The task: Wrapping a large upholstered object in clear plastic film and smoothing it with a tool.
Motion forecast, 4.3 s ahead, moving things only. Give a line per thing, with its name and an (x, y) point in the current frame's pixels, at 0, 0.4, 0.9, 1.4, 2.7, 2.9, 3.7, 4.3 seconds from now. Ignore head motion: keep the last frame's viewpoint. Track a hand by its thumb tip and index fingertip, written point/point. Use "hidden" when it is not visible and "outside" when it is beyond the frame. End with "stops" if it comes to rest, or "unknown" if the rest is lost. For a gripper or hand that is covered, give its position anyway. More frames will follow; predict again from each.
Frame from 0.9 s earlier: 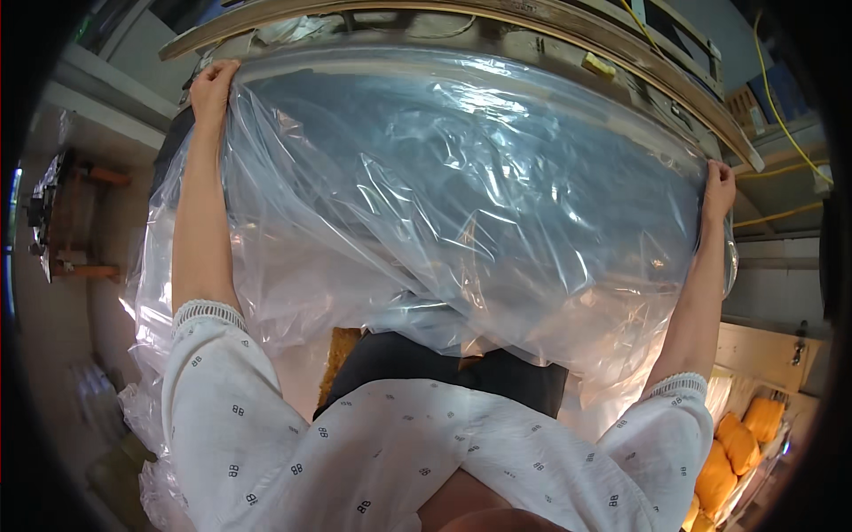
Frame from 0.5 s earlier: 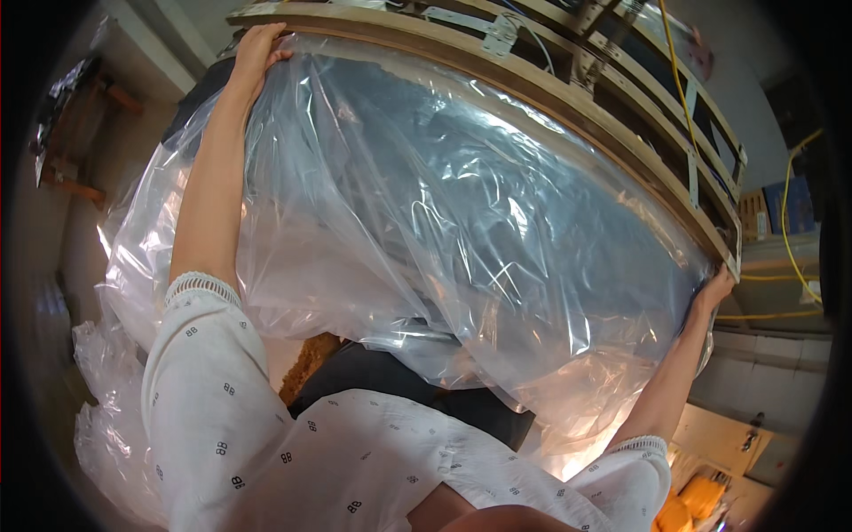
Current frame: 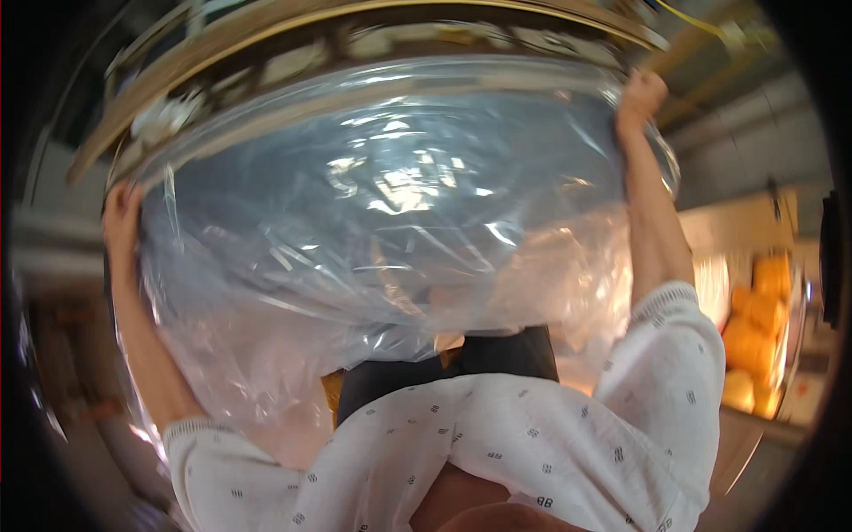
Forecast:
large clear plastic film: (386, 233) (393, 283) (399, 321) (529, 328) (511, 331) (496, 343) (513, 300) (483, 252)
left hand: (119, 202)/(119, 196) (44, 368)/(41, 358) (102, 396)/(90, 388) (559, 203)/(568, 172) (341, 180)/(339, 162) (71, 342)/(77, 298) (115, 219)/(115, 216) (91, 302)/(91, 306)
right hand: (626, 68)/(631, 74) (559, 119)/(555, 108) (540, 205)/(532, 184) (565, 234)/(563, 198) (540, 236)/(548, 214) (570, 236)/(582, 222) (720, 256)/(722, 253) (641, 153)/(648, 152)

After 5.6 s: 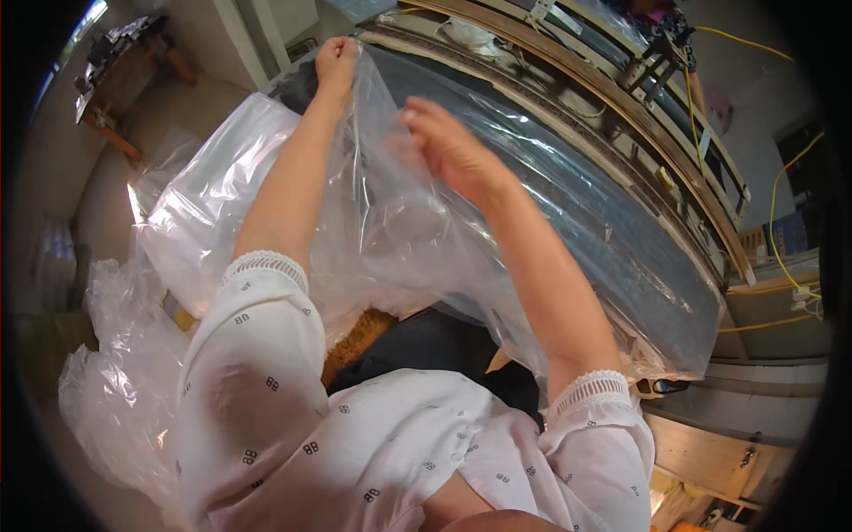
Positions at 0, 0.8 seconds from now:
large clear plastic film: (406, 219) (464, 237)
right hand: (411, 118)/(401, 113) (547, 388)/(585, 357)

